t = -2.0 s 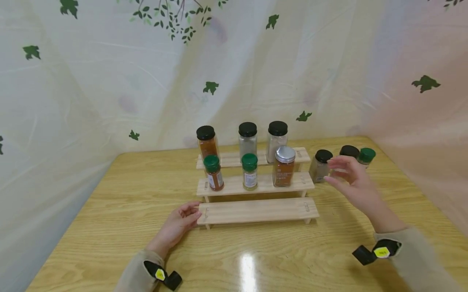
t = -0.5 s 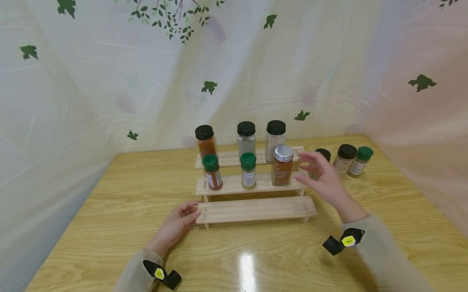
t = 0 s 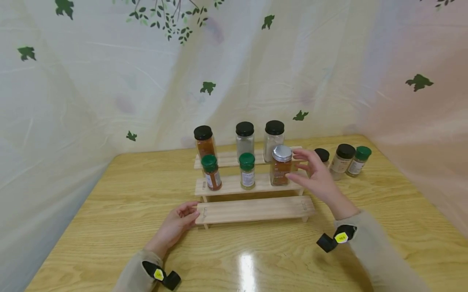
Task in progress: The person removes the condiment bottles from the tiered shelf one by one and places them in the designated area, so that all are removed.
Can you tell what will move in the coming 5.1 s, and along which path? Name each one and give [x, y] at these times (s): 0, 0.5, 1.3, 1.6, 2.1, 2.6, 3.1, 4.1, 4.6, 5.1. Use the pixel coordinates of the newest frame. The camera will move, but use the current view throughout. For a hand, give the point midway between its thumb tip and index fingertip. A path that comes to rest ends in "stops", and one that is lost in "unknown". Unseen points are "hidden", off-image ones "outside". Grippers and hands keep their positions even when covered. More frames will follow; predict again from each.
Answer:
silver-lidded square jar of brown spice: [281, 166] [281, 166] [281, 166] [281, 166] [281, 168] [289, 172] [304, 175] [332, 177] [327, 179] [326, 179]
right hand: [290, 163] [285, 165] [281, 163] [281, 162] [281, 164] [290, 169] [308, 171] [335, 172] [329, 173] [329, 174]

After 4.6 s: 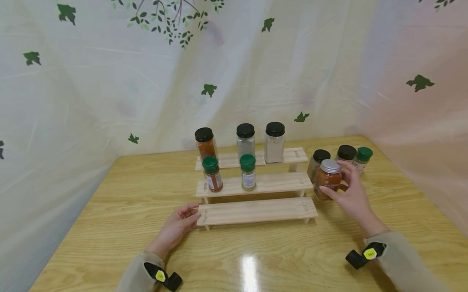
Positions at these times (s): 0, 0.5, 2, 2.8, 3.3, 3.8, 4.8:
right hand: [331, 174] [330, 175] [333, 177] [340, 167] [314, 169] [292, 172] [251, 174]

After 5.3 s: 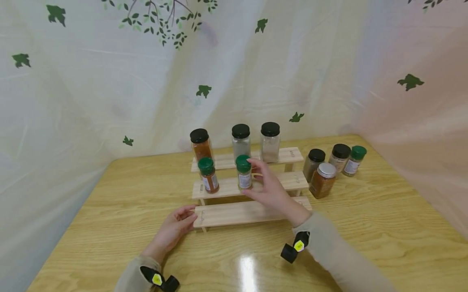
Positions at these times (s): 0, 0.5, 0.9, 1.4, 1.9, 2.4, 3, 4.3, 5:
green-capped bottle of pale spice: [244, 173] [244, 173] [245, 174] [249, 177] [257, 181] [268, 185] [283, 184] [324, 176] [347, 170]
right hand: [246, 175] [245, 174] [246, 173] [249, 176] [257, 181] [268, 185] [285, 184] [329, 174] [352, 168]

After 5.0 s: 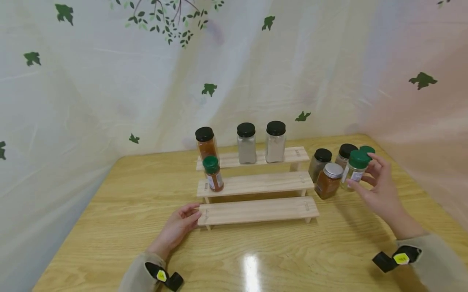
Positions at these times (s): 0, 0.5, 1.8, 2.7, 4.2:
right hand: [359, 169] [365, 165] [359, 174] [359, 175] [380, 161]

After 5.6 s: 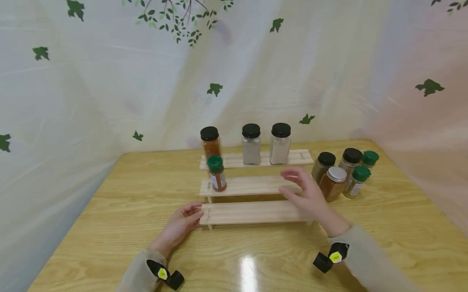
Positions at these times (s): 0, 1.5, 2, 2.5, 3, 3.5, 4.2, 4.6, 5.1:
green-capped bottle of red spice: [217, 174] [217, 174] [217, 173] [217, 173] [216, 173] [218, 174] [227, 183] [234, 189] [248, 191]
right hand: [282, 181] [218, 172] [217, 173] [217, 172] [217, 172] [219, 171] [227, 180] [235, 185] [248, 188]

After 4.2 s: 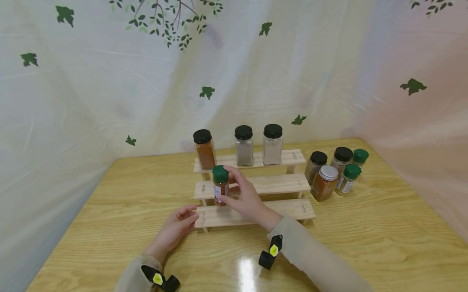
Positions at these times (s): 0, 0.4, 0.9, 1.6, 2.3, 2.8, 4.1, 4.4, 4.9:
green-capped bottle of red spice: [221, 185] [228, 191] [242, 192] [277, 186] [307, 188] [345, 177] [374, 175] [370, 176] [367, 175]
right hand: [221, 182] [229, 186] [242, 189] [280, 184] [312, 184] [351, 176] [379, 171] [374, 171] [372, 172]

